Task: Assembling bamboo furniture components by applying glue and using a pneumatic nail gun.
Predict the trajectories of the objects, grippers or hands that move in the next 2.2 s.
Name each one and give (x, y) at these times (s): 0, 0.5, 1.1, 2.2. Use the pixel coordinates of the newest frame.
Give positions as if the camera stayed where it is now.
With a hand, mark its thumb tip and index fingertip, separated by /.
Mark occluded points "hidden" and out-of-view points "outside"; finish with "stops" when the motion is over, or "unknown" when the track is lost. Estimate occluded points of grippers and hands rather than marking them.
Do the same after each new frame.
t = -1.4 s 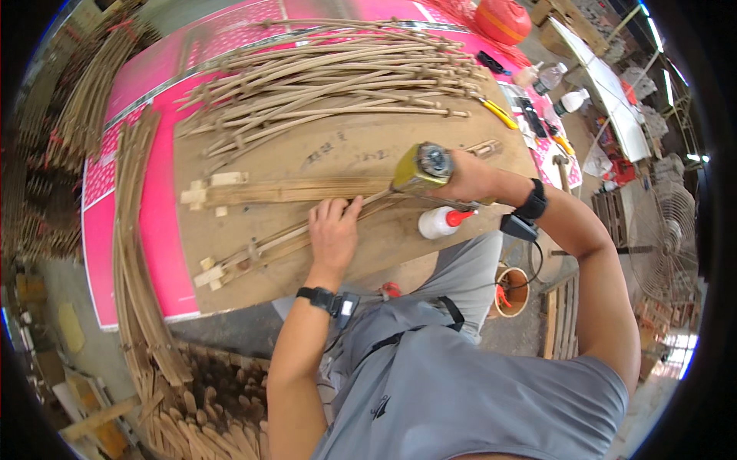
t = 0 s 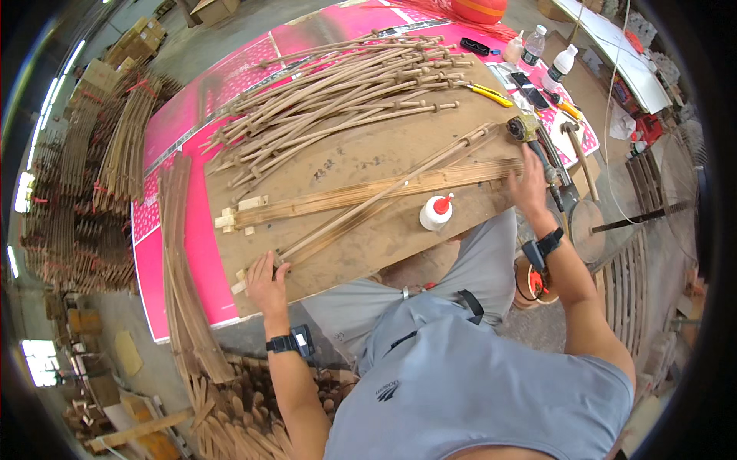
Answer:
left hand: (286, 267)/(269, 253) (287, 265)/(273, 264) (284, 270)/(275, 265) (303, 129)/(302, 121)
right hand: (513, 171)/(527, 144) (451, 214)/(451, 190) (450, 224)/(445, 192) (416, 240)/(422, 207)

